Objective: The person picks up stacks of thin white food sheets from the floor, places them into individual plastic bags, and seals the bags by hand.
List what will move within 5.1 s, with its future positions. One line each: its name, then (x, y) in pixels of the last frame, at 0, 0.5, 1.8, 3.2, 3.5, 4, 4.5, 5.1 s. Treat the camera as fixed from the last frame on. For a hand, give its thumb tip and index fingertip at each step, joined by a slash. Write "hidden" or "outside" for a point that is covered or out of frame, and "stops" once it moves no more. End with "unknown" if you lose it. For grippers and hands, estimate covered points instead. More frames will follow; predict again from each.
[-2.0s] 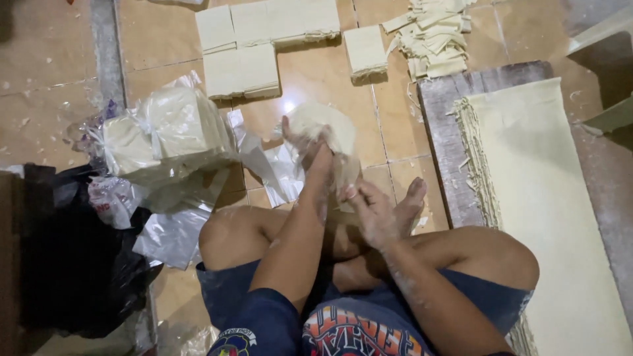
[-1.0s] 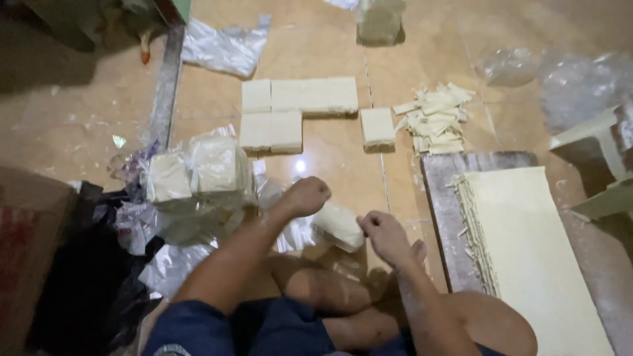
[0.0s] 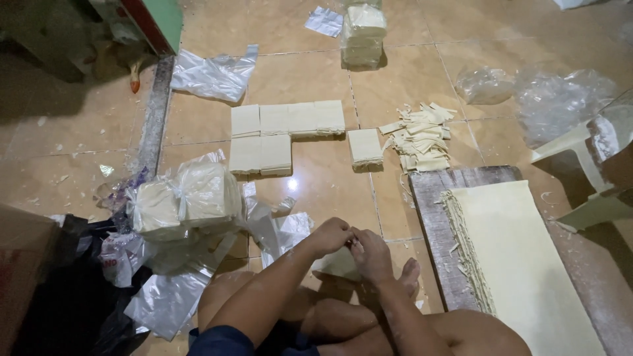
bagged stack of white sheets: (338, 263) (348, 261) (350, 264) (345, 267) (316, 235) (116, 234) (136, 215) (157, 247)
clear plastic bag: (260, 223) (260, 223) (260, 223) (260, 223) (260, 223) (260, 223) (258, 235) (339, 284)
left hand: (348, 236)/(349, 245) (340, 266)/(342, 227) (344, 247)/(350, 246) (346, 273)/(344, 245) (315, 247)/(316, 224) (117, 237)/(108, 215) (124, 210)/(104, 195) (315, 279)/(316, 273)
right hand: (353, 246)/(350, 233) (383, 227)/(386, 224) (346, 247)/(343, 229) (344, 269)/(354, 249) (336, 229)/(339, 215) (285, 247)/(296, 229) (272, 247)/(276, 248) (354, 270)/(360, 260)

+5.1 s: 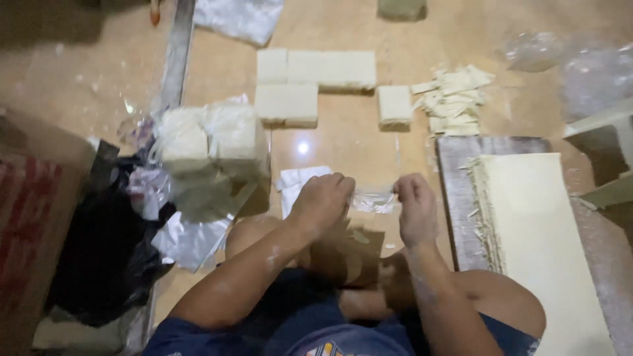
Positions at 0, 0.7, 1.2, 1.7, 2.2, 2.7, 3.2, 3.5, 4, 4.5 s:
stack of white sheets: (302, 105) (302, 105) (302, 105) (302, 105) (302, 105) (302, 105) (302, 105) (302, 105) (302, 105) (310, 85)
clear plastic bag: (372, 201) (385, 176) (414, 203) (397, 190) (400, 201) (376, 197) (339, 140) (359, 170) (327, 207) (356, 224)
clear plastic bag: hidden hidden hidden hidden hidden hidden (382, 230) (425, 190) (431, 197) (398, 188)
left hand: (348, 197)/(349, 192) (367, 138)/(375, 145) (426, 241)/(419, 202) (404, 203)/(407, 203) (408, 206)/(412, 214) (375, 183)/(383, 189) (322, 136)/(332, 141) (364, 163)/(368, 160) (312, 150)/(303, 144) (315, 81)/(305, 107)
right hand: (388, 188)/(394, 182) (458, 235)/(432, 203) (415, 200)/(413, 216) (417, 221)/(433, 247) (433, 217)/(436, 227) (429, 212)/(442, 226) (388, 218)/(403, 211) (402, 181)/(429, 140) (471, 172)/(474, 166) (440, 163)/(445, 163)

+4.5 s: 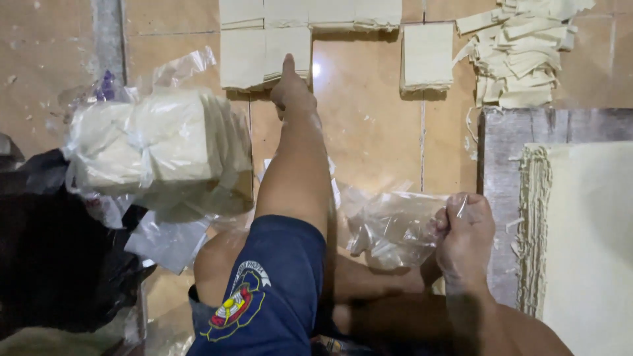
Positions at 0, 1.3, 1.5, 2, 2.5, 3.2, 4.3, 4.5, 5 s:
stack of white sheets: (288, 56) outside outside outside outside outside outside outside outside
clear plastic bag: (398, 227) (414, 301) (416, 287) (364, 220) (376, 204) (368, 237) (387, 251) (386, 233) (372, 226)
left hand: (289, 61)/(283, 93) (410, 352)/(377, 293) (404, 333)/(428, 290) (346, 199)/(328, 177) (386, 179)/(361, 146) (343, 199)/(350, 194) (388, 219)/(396, 206) (382, 219)/(386, 211) (390, 196)/(390, 203)
right hand: (458, 198)/(464, 199) (447, 240)/(446, 238) (454, 233)/(449, 233) (411, 259)/(401, 257) (373, 260)/(366, 260) (430, 218)/(424, 226) (396, 227)/(392, 193) (391, 210)/(392, 193) (392, 210)/(395, 195)

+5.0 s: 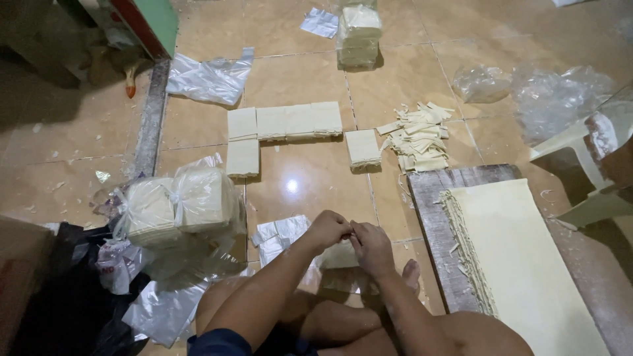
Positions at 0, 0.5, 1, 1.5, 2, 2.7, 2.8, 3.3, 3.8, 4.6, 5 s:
stack of white sheets: (339, 256) (347, 245) (339, 251) (341, 253) (350, 255) (345, 261) (347, 250) (346, 255) (228, 256) (163, 298) (167, 295)
clear plastic bag: (343, 291) (343, 291) (343, 291) (343, 291) (343, 291) (343, 291) (343, 291) (343, 291) (343, 291) (330, 261) (324, 263)
clear plastic bag: (339, 254) (347, 244) (339, 251) (341, 251) (350, 253) (345, 259) (347, 250) (346, 255) (228, 256) (163, 298) (167, 295)
left hand: (349, 229)/(350, 235) (341, 266)/(335, 223) (354, 257)/(343, 230) (317, 231)/(313, 233) (345, 239)/(343, 229) (344, 235)/(340, 237) (340, 246)/(335, 235) (340, 263)/(341, 238) (225, 272)/(209, 231) (152, 288)/(131, 272) (200, 269)/(191, 273)
right hand: (352, 238)/(351, 225) (377, 228)/(378, 218) (346, 227)/(353, 238) (374, 243)/(377, 242) (348, 238)/(345, 218) (357, 238)/(359, 238) (361, 242)/(365, 244) (348, 263)/(355, 243) (300, 240)/(303, 223) (346, 270)/(353, 269) (338, 257)/(344, 256)

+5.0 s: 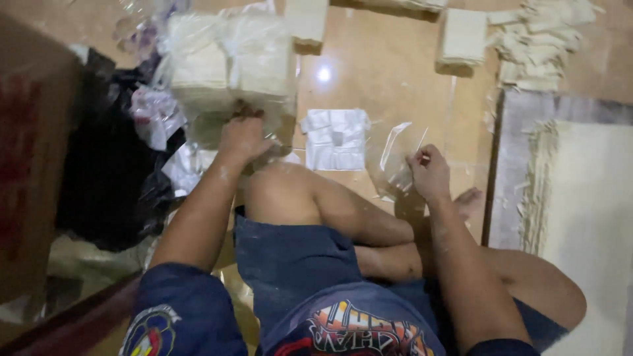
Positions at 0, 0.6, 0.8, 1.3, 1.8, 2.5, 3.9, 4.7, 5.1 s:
stack of white sheets: (463, 40) (463, 40) (463, 40) (463, 40) (463, 40) (463, 40) (501, 33) (459, 88) (443, 170)
clear plastic bag: (399, 161) (444, 207) (477, 180) (465, 237) (466, 262) (455, 244) (449, 192) (459, 175) (504, 203)
left hand: (274, 131)/(263, 132) (457, 178)/(457, 174) (489, 200)/(490, 198) (467, 174)/(468, 162) (514, 222)/(500, 212) (462, 189)/(453, 184) (505, 37)/(487, 29) (484, 77)/(468, 50) (465, 188)/(455, 124)
right hand: (411, 159)/(419, 160) (490, 184)/(502, 188) (452, 205)/(477, 177) (497, 209)/(496, 206) (459, 220)/(503, 181) (470, 225)/(460, 232) (465, 199)/(464, 204) (484, 173)/(488, 182) (506, 182)/(505, 193)

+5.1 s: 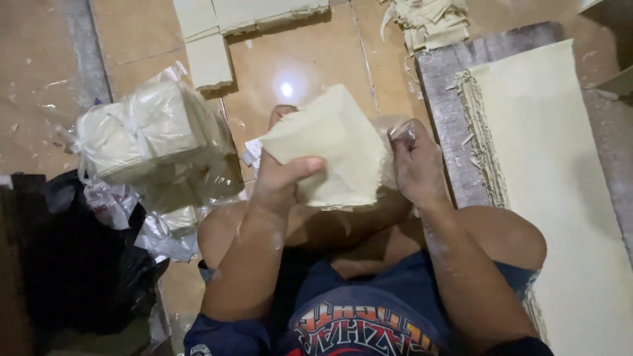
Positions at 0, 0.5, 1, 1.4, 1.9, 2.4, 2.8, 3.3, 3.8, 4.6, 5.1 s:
stack of white sheets: (329, 148) (382, 185) (322, 120) (321, 113) (322, 144) (323, 149) (334, 141) (339, 150) (330, 155) (330, 142) (333, 150)
clear plastic bag: (392, 153) (388, 189) (325, 127) (324, 121) (324, 143) (325, 149) (335, 138) (340, 150) (331, 155) (332, 148) (335, 154)
left hand: (323, 162)/(294, 111) (371, 193)/(388, 153) (328, 125)/(309, 102) (325, 100)/(294, 88) (288, 127)/(290, 121) (304, 119)/(311, 111) (336, 121)/(333, 107) (332, 136)/(333, 137) (336, 125)/(342, 131) (347, 158)/(333, 116) (339, 131)/(331, 120)
right hand: (391, 133)/(399, 142) (411, 128)/(403, 152) (345, 197)/(342, 198) (333, 177)/(333, 189) (348, 141)/(348, 152) (344, 138)/(349, 151) (338, 124)/(332, 86) (345, 128)/(339, 117) (343, 130)/(343, 125) (335, 123)/(339, 126) (339, 115)/(347, 127)

